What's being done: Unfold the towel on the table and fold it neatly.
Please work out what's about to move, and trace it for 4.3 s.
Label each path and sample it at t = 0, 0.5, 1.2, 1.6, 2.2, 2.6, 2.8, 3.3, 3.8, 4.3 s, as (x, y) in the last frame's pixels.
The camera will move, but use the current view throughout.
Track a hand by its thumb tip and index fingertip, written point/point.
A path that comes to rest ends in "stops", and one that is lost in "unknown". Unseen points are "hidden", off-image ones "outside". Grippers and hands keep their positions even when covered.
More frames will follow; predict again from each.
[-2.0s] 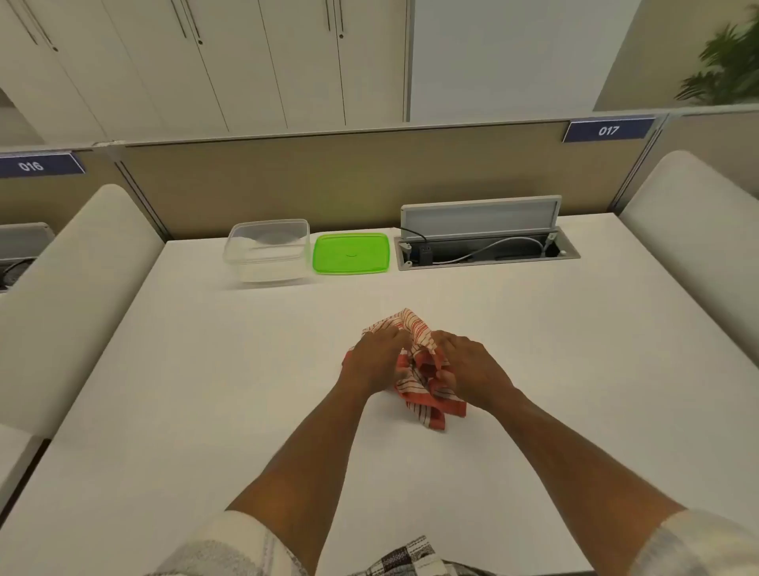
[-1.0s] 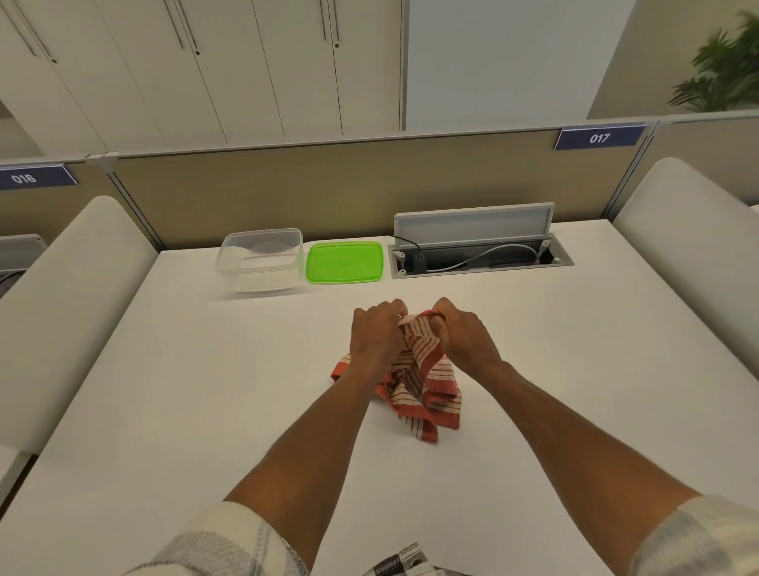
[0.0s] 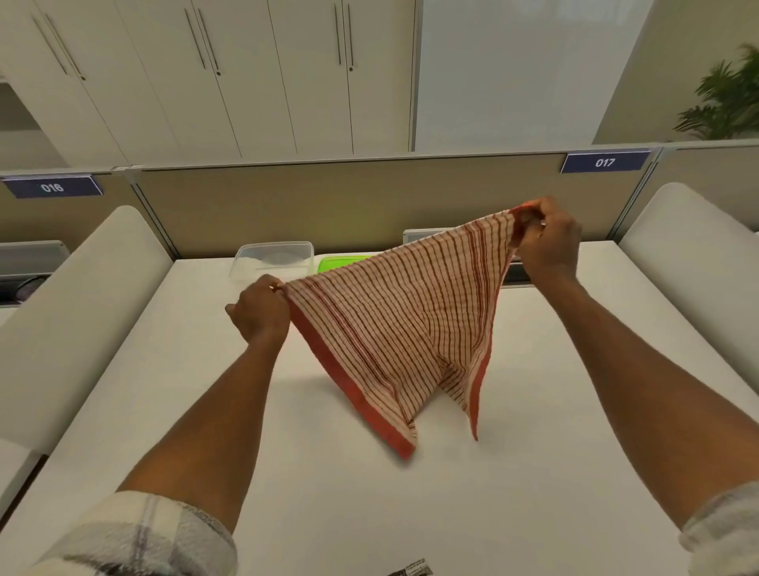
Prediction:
red and white striped towel: (409, 321) (405, 264) (405, 376) (403, 366) (402, 367) (405, 372) (402, 366) (390, 360) (408, 356) (441, 357)
left hand: (272, 289)/(277, 288) (238, 202)/(242, 198) (279, 345)/(276, 347) (295, 321)/(293, 325) (305, 317)/(298, 324) (321, 331)/(304, 332) (314, 333)/(306, 332) (304, 327)/(301, 331) (355, 298)/(344, 288) (440, 299)/(428, 286)
right hand: (536, 214)/(524, 213) (579, 179)/(572, 179) (544, 364)/(536, 361) (516, 330)/(519, 331) (499, 332)/(510, 330) (345, 365)/(353, 357) (292, 407)/(310, 380) (300, 388)/(300, 383) (361, 365)/(361, 367) (446, 361)/(448, 368)

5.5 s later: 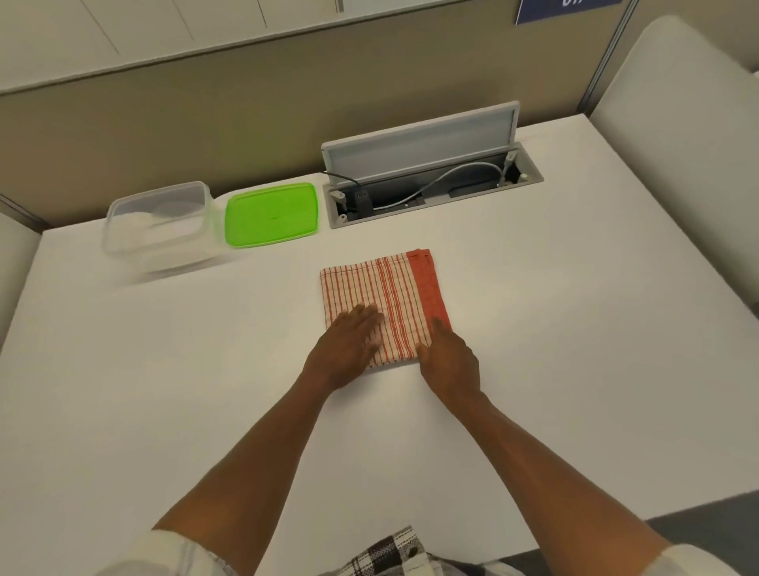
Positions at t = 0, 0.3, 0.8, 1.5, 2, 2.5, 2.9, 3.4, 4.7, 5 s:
red and white striped towel: (384, 306) (380, 311) (382, 312) (380, 310) (378, 315) (377, 307) (381, 297) (380, 289) (385, 296) (387, 296)
left hand: (377, 341)/(377, 315) (355, 380)/(351, 351) (341, 365)/(343, 351) (332, 355)/(332, 352) (342, 370)/(327, 351) (323, 325)/(318, 319) (324, 281)/(320, 291) (324, 270)/(322, 278) (370, 298)/(360, 268) (367, 296)/(347, 266)
right hand: (419, 341)/(429, 320) (419, 362)/(424, 342) (440, 359)/(436, 350) (448, 359)/(443, 355) (437, 336)/(434, 337) (433, 304)/(427, 302) (434, 271)/(428, 272) (423, 253)/(429, 250) (401, 293)/(412, 261) (411, 290)/(431, 257)

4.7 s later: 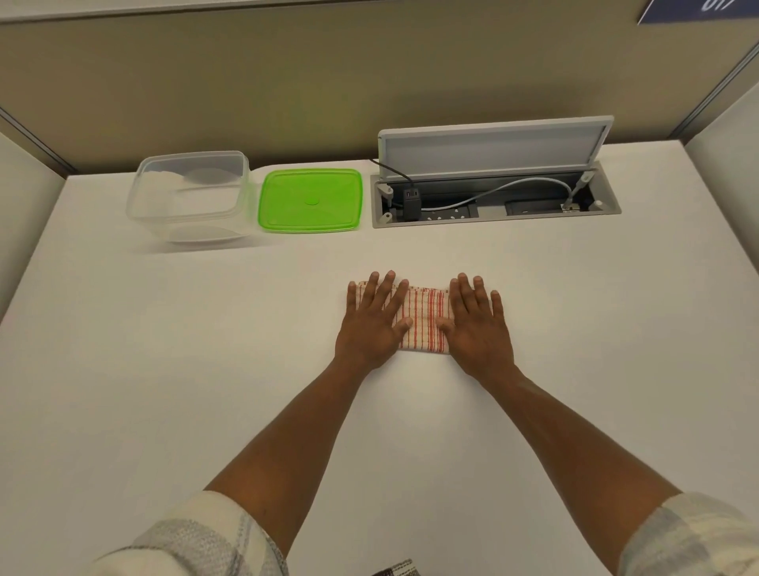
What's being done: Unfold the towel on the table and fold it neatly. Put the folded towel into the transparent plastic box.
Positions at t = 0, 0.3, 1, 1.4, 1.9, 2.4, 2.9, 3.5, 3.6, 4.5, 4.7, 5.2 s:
red and white striped towel: (423, 317) (426, 320) (420, 321) (418, 333) (409, 351) (357, 355) (282, 337) (192, 268) (177, 243) (149, 168) (157, 181) (176, 193)
left hand: (407, 318)/(401, 281) (405, 317)/(388, 277) (371, 311)/(349, 307) (371, 326)/(357, 325) (355, 343)/(342, 335) (303, 351)/(290, 347) (227, 332)/(219, 333) (139, 251)/(134, 248) (124, 227)/(118, 224) (115, 159)/(111, 160) (130, 167)/(120, 166) (145, 186)/(138, 189)
right hand: (442, 318)/(460, 283) (454, 318)/(482, 283) (472, 331)/(494, 317) (472, 341)/(494, 332) (469, 351)/(465, 346) (421, 340)/(418, 348) (346, 329)/(345, 323) (265, 264)/(268, 265) (255, 242)/(259, 245) (207, 152)/(216, 169) (204, 150)/(218, 170) (229, 178)/(244, 180)

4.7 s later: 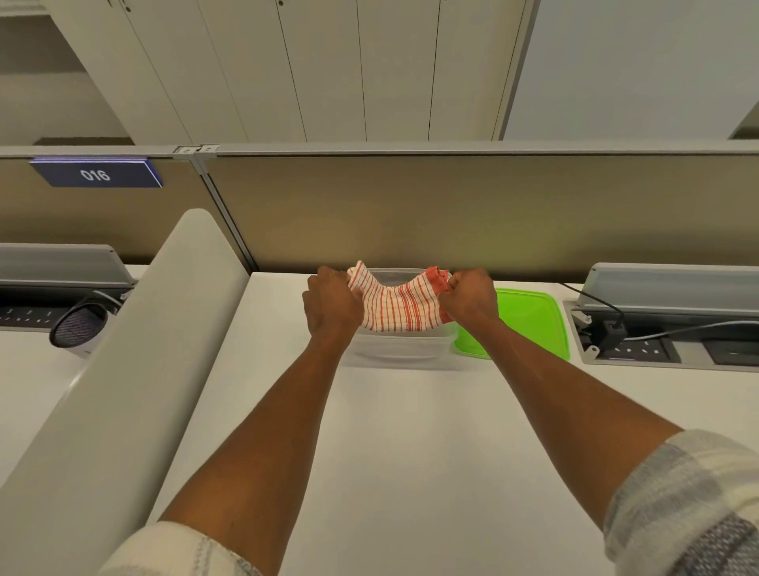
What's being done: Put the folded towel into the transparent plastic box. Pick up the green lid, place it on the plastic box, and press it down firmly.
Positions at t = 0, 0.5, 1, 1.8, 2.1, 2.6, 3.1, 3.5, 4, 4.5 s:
green plastic lid: (512, 323) (512, 323) (512, 323) (512, 323) (512, 323) (505, 328) (520, 329) (547, 339) (536, 346) (477, 337)
left hand: (358, 284)/(343, 280) (357, 300)/(345, 301) (362, 306)/(346, 295) (484, 361)/(489, 353) (483, 360)/(495, 349) (472, 360)/(478, 352) (481, 354)/(490, 344) (486, 348)/(498, 344) (472, 324)/(478, 328) (427, 361)/(397, 328)
right hand: (435, 275)/(458, 298) (441, 299)/(452, 301) (436, 297)/(445, 289) (538, 352)/(542, 339) (554, 378)/(556, 357) (556, 375)/(558, 356) (591, 378)/(581, 351) (629, 371)/(623, 347) (627, 363)/(630, 356) (567, 346)/(573, 329)

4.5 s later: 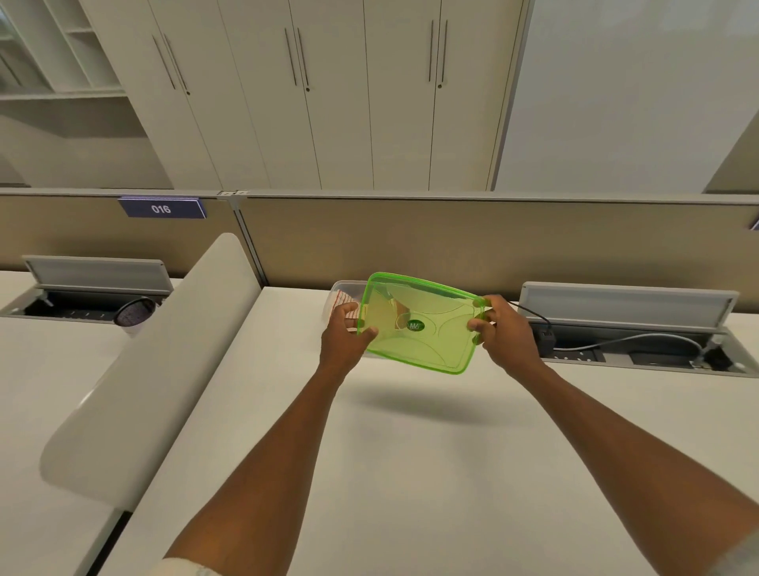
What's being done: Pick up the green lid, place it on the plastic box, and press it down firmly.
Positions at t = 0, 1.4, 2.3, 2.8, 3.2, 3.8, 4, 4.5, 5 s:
green plastic lid: (419, 323) (371, 305) stops
left hand: (375, 330)/(358, 309) (337, 305)/(327, 297) (335, 305)/(324, 292) (337, 306)/(325, 292) (336, 307)/(324, 293) (350, 307)/(334, 280) (349, 306)/(334, 280) (342, 299)/(333, 281) (343, 296)/(331, 279)
right hand: (473, 323)/(477, 312) (402, 308)/(413, 294) stops

